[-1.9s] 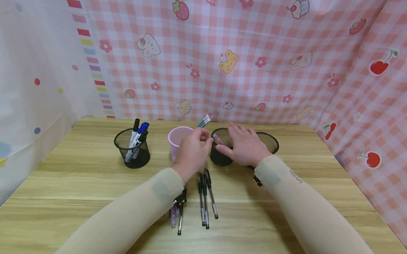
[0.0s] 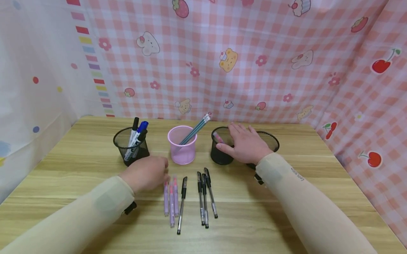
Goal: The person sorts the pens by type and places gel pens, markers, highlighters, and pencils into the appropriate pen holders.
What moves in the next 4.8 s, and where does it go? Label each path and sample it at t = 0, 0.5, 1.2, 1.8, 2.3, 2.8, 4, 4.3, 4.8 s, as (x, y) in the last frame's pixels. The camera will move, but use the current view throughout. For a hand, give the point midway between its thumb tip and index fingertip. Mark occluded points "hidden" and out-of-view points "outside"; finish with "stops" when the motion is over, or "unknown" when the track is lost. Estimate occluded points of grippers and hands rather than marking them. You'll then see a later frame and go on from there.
purple-pink highlighter: (167, 196) (164, 197) (158, 199) (160, 186) (170, 179) (175, 172) (194, 154) (197, 146) (200, 135)
left hand: (169, 173) (169, 177) (167, 178) (170, 165) (176, 158) (181, 151) (193, 136) (193, 130) (192, 124)

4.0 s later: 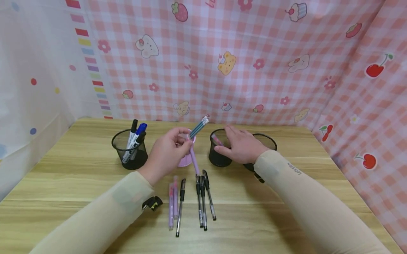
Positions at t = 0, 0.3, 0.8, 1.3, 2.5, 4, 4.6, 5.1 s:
purple-pink highlighter: (193, 156) (196, 147) (199, 137) (202, 132) (212, 140) (219, 144) stops
purple-pink highlighter: (171, 206) (171, 206) (171, 206) (171, 206) (171, 206) (164, 220) (153, 216) (148, 210)
left hand: (192, 138) (192, 132) (191, 126) (192, 124) (202, 132) (208, 145) (195, 153) (173, 166)

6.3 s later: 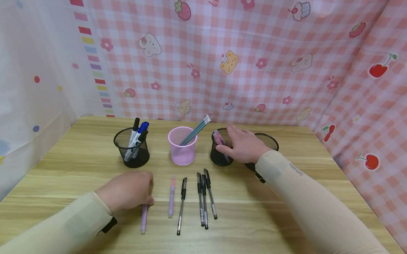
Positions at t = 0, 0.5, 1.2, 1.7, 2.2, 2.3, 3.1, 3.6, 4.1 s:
purple-pink highlighter: (144, 213) (143, 213) (141, 214) (143, 209) (154, 193) (156, 190) (168, 174) (174, 168) (184, 158)
left hand: (153, 193) (152, 193) (152, 193) (155, 186) (163, 171) (165, 168) (172, 156) (178, 151) (183, 142)

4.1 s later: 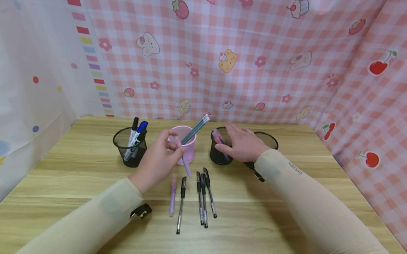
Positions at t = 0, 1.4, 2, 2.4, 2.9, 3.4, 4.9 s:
purple-pink highlighter: (183, 157) (200, 130) (206, 133) (211, 136) (214, 138) (219, 142) hidden
left hand: (182, 142) (191, 122) (198, 125) (201, 128) (204, 130) (206, 131) (182, 164)

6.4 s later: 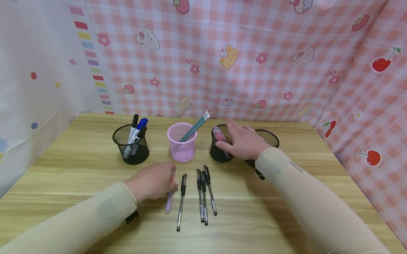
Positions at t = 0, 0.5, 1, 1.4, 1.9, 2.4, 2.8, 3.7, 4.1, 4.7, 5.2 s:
purple-pink highlighter: (170, 197) (169, 198) (169, 198) (167, 199) (166, 199) (165, 197) (165, 194) (169, 186) (169, 185) (171, 182) (173, 178)
left hand: (176, 181) (174, 181) (174, 181) (173, 181) (173, 181) (174, 177) (174, 176) (178, 168) (179, 168) (181, 162) (183, 159)

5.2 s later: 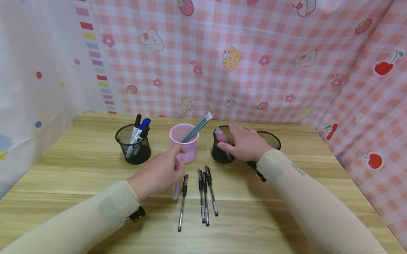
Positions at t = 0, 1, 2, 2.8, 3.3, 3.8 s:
purple-pink highlighter: (179, 176) (186, 168) (195, 157) (200, 149) (203, 142) (204, 134)
left hand: (185, 160) (188, 153) (193, 143) (197, 136) (197, 131) (196, 124)

